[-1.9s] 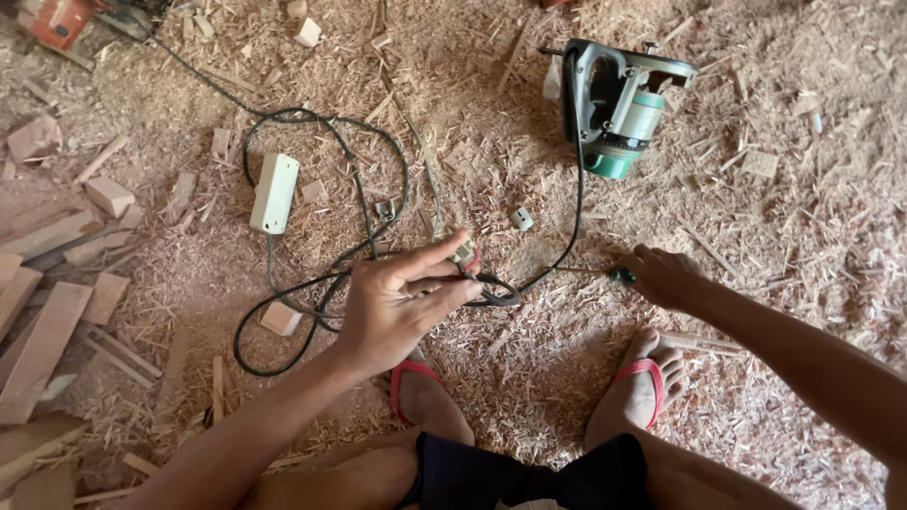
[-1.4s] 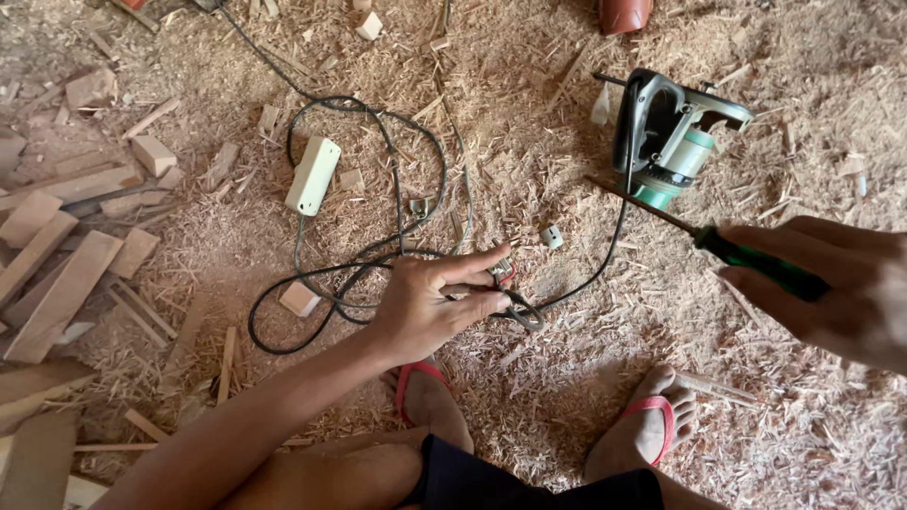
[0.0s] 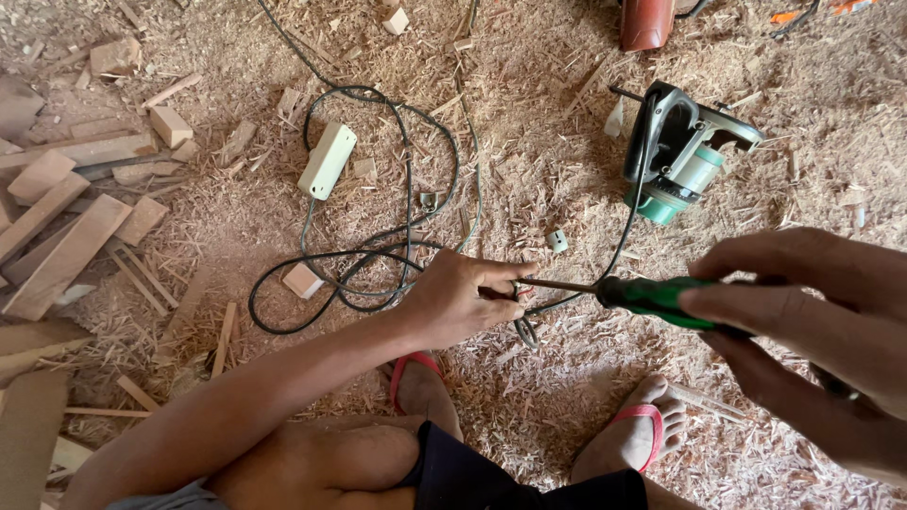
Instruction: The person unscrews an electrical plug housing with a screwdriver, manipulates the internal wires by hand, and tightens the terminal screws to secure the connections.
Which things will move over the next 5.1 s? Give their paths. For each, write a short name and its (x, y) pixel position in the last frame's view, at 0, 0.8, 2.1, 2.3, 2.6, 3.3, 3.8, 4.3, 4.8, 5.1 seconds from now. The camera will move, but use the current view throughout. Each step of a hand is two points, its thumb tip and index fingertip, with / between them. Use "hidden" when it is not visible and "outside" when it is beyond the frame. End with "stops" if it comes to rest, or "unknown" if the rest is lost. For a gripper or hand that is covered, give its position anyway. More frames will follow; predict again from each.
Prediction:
green-handled screwdriver: (631, 293) (616, 274) (617, 282) (620, 283) (614, 283) (610, 287) (612, 268) (621, 271) (702, 265) (714, 271)
plug insert with metal pins: (519, 285) (520, 291) (522, 290) (521, 289) (520, 287) (516, 286) (509, 257) (516, 262) stops
small red and black cutter with metal end: (833, 380) (725, 338) (722, 337) (726, 337) (715, 333) (707, 346) (712, 334) (736, 332) (881, 340) (895, 341)
left hand: (518, 307)/(532, 268) (521, 313)/(536, 274) (518, 314)/(535, 278) (518, 315)/(534, 278) (514, 315)/(529, 279) (517, 309)/(531, 280) (496, 272)/(512, 248) (514, 274)/(524, 256) (514, 270)/(533, 238) (513, 276)/(530, 252)
right hand: (711, 341)/(685, 295) (641, 300)/(632, 224) (631, 324)/(630, 235) (623, 311)/(647, 229) (620, 325)/(654, 226) (629, 300)/(650, 251) (630, 303)/(656, 257) (646, 294)/(677, 259) (743, 285)/(797, 252) (757, 298)/(785, 259)

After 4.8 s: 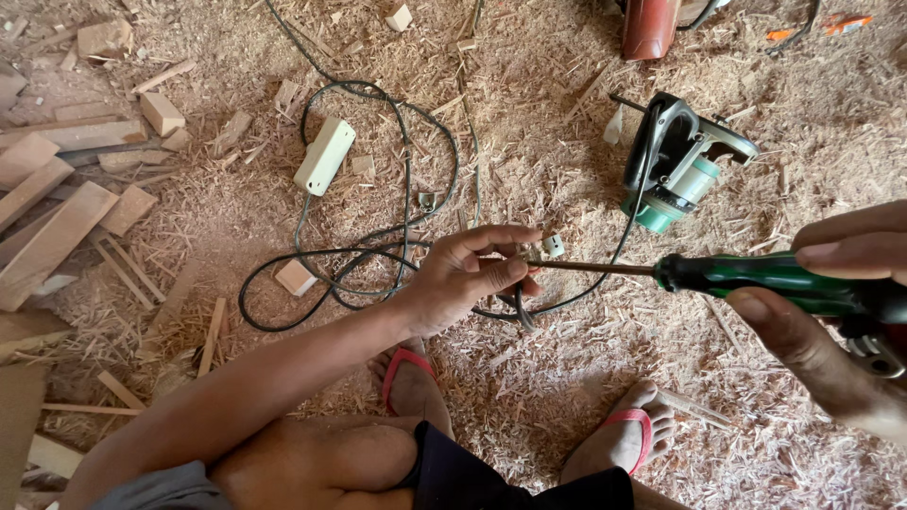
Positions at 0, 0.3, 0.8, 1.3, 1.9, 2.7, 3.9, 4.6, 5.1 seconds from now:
green-handled screwdriver: (706, 273) (714, 280) (715, 273) (717, 271) (706, 278) (691, 285) (619, 291) (635, 290) (630, 294)
plug insert with metal pins: (524, 261) (521, 263) (517, 259) (517, 257) (511, 259) (505, 254) (469, 242) (478, 238) (480, 242)
small red and black cutter with metal end: (879, 351) (887, 353) (886, 343) (873, 339) (892, 357) (839, 360) (715, 326) (730, 370) (725, 373)
left hand: (518, 272)/(537, 241) (517, 278)/(534, 255) (510, 267)/(534, 252) (508, 267)/(533, 250) (504, 268)/(524, 250) (502, 263)/(517, 248) (468, 244)/(480, 232) (464, 236)/(480, 232) (465, 234)/(499, 232)
right hand: (746, 294)/(798, 264) (754, 307)/(783, 270) (754, 293)/(813, 267) (763, 298)/(815, 260) (760, 296)/(780, 245) (737, 316)/(768, 274) (651, 310)/(650, 304) (672, 338)/(689, 296) (661, 340)/(681, 293)

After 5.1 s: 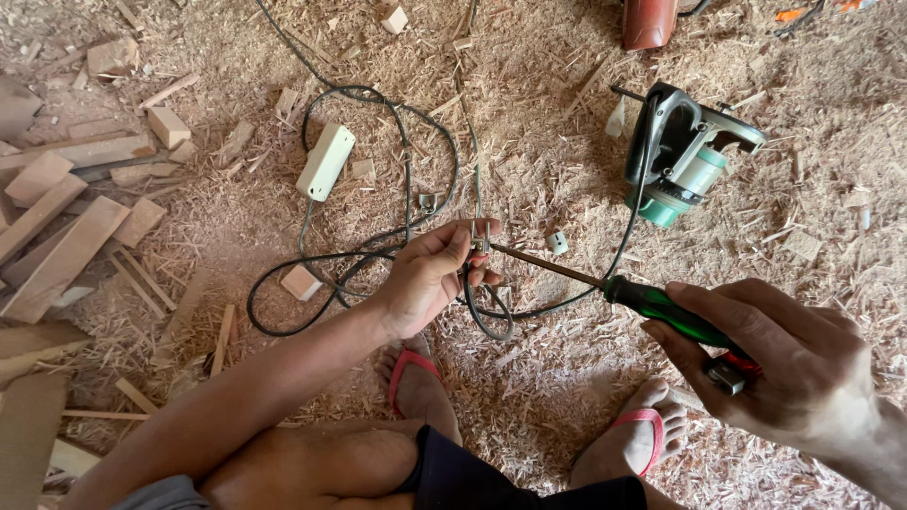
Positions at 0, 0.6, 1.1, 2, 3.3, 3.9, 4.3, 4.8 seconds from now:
green-handled screwdriver: (626, 293) (620, 286) (611, 269) (219, 261) (645, 333) stops
plug insert with metal pins: (479, 242) (479, 243) (469, 215) hidden (553, 299) (559, 299) (563, 295) (558, 287)
black power cord: (558, 305) (559, 304) (552, 310) hidden (581, 372) (582, 368) (580, 366) (562, 363)
white plug housing half: (427, 201) (427, 201) (427, 201) (427, 201) (427, 201) (471, 216) (499, 226) (564, 244)
small red and black cutter with metal end: (730, 371) (728, 371) (711, 341) (441, 177) (591, 321) (594, 318) (596, 316) (590, 305)
left hand: (464, 235)/(498, 231) (465, 241)/(496, 237) (456, 222)/(485, 209) (379, 293)/(394, 290) (552, 302)/(555, 287) (440, 215)/(420, 203) (493, 246)/(484, 228) (532, 285)/(539, 263)
right hand: (664, 338)/(682, 290) (663, 331)/(669, 292) (656, 297)/(658, 264) (363, 205)/(327, 178) (567, 309)/(564, 310) (569, 304)/(565, 304) (570, 307)/(561, 306) (569, 296)/(565, 303)

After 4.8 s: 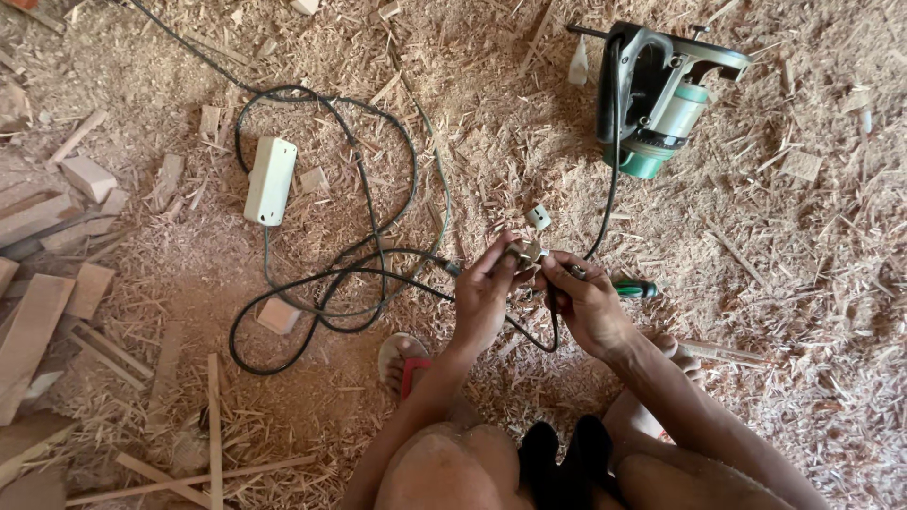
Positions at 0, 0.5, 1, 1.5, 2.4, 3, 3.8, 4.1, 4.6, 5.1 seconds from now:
plug insert with metal pins: (536, 259) (535, 264) (515, 266) (531, 284) (527, 289) (518, 281) (505, 270) (508, 272) (510, 280) (511, 271)
black power cord: (554, 340) (556, 340) (548, 327) (563, 333) (558, 335) (551, 324) (579, 267) (586, 263) (588, 261) (597, 260)
white plug housing half: (522, 252) (525, 261) (516, 269) (531, 286) (524, 287) (520, 278) (513, 275) (516, 277) (526, 280) (539, 271)
small red and black cutter with metal end: (574, 272) (574, 276) (576, 282) (578, 289) (577, 297) (568, 289) (559, 312) (558, 307) (562, 303) (550, 299)
left hand: (508, 263)/(511, 236) (524, 276)/(519, 244) (523, 284)/(518, 251) (531, 289)/(528, 264) (528, 289)/(529, 269) (516, 301)/(517, 262) (496, 278)/(504, 256) (500, 280)/(509, 260) (505, 287)/(514, 265) (507, 282)/(508, 260)
right hand: (550, 267)/(547, 275) (550, 272)/(543, 266) (543, 284)/(533, 260) (549, 279)/(551, 279) (547, 286)/(546, 284) (530, 289)/(526, 282) (532, 296)/(533, 286) (535, 292)/(540, 284) (536, 289)/(537, 287) (535, 281)/(543, 287)

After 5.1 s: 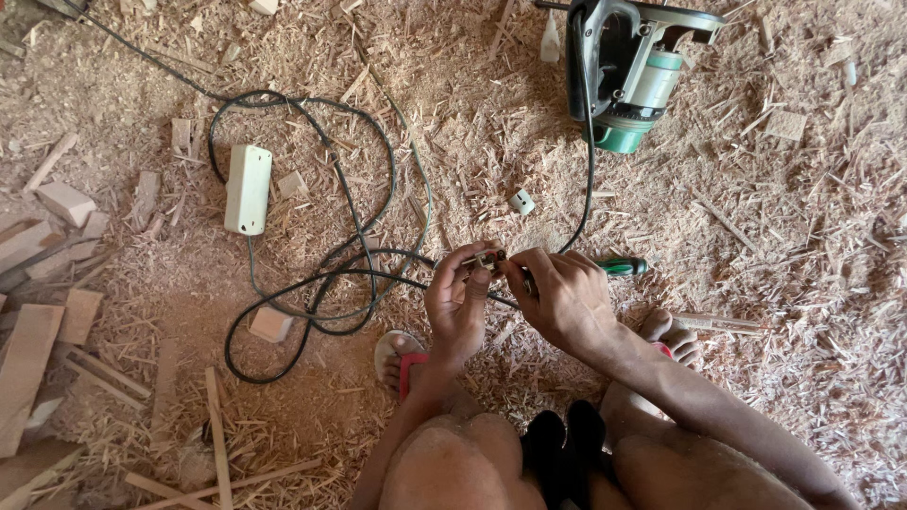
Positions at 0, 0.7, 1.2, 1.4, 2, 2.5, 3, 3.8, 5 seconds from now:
plug insert with metal pins: (488, 259) (492, 263) (492, 260) (486, 256) (484, 256) (484, 262) (484, 257) (462, 260) (449, 275)
black power cord: (572, 239) (577, 240) (584, 236) (583, 236) (581, 234) (584, 237) (580, 230) (518, 303) (546, 227)
white plug housing half: (492, 262) (496, 266) (495, 262) (491, 259) (489, 258) (488, 263) (488, 260) (464, 264) (456, 281)
white plug housing half: (522, 201) (522, 201) (522, 201) (522, 201) (522, 201) (522, 201) (522, 201) (519, 199) (468, 272)
left hand: (484, 271)/(483, 248) (491, 275)/(493, 251) (489, 269)/(494, 247) (482, 268)/(485, 244) (482, 268)/(485, 244) (473, 268)/(480, 245) (477, 265)/(484, 243) (459, 264)/(462, 247) (440, 279)/(460, 252)
right hand: (512, 267)/(521, 272) (513, 273)/(526, 278) (517, 265)/(511, 246) (524, 265)/(500, 254) (521, 268)/(501, 247) (509, 277)/(513, 250) (508, 270)/(514, 265) (508, 196)/(527, 192) (485, 293)/(484, 260)

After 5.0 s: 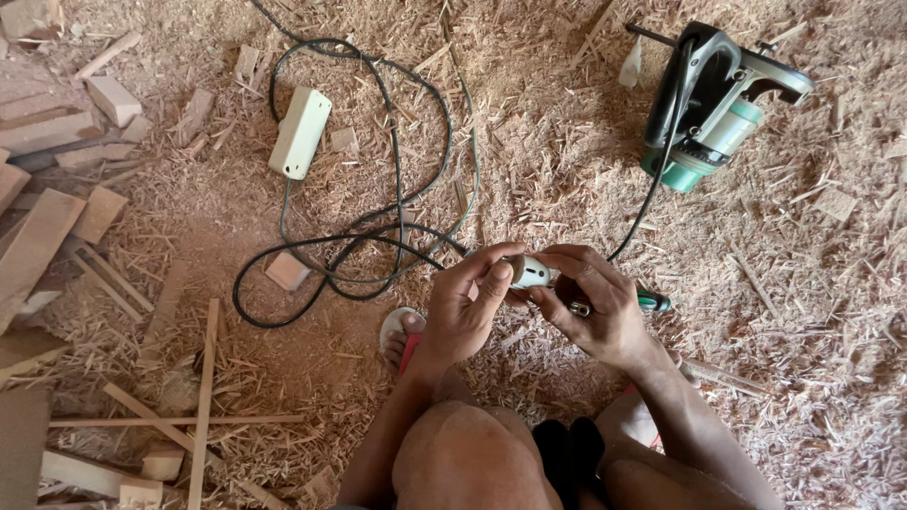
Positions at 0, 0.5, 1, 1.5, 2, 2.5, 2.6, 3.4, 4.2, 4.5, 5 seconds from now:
plug insert with metal pins: (510, 269) (503, 263) (500, 256) hidden hidden hidden hidden hidden (499, 305) stops
black power cord: (621, 246) (620, 261) (634, 259) (638, 255) (556, 292) (554, 297) (557, 296) (562, 307) (614, 275) (621, 272) (621, 272)
white plug housing half: (516, 276) hidden hidden hidden (517, 290) (514, 293) (515, 292) hidden (516, 328) (519, 328) (513, 334)
white plug housing half: (531, 271) (522, 266) (524, 257) (526, 279) (528, 279) (524, 283) (526, 281) (527, 285) (532, 316) (538, 317) (534, 323)
small red and black cutter with metal end: (577, 307) (568, 316) (572, 300) (582, 304) (589, 309) (593, 315) (593, 316) (579, 328) hidden hidden hidden
left hand: (503, 270)/(525, 248) (501, 273)/(512, 250) (503, 263)/(513, 238) (502, 271)/(517, 265) (502, 258)/(522, 267) (499, 264)/(514, 268) (500, 258)/(514, 265) (508, 275)/(508, 264) (507, 330)/(527, 296) (506, 337)/(520, 298) (494, 341)/(520, 305)
right hand: (537, 295)/(542, 263) (537, 299)/(542, 287) (546, 283)/(544, 270) (547, 303)/(548, 284) (547, 306)/(543, 269) (542, 313)/(543, 285) (546, 305)/(547, 282) (546, 310)/(546, 291) (526, 335)/(541, 312) (512, 354)/(550, 311) (508, 351)/(542, 312)

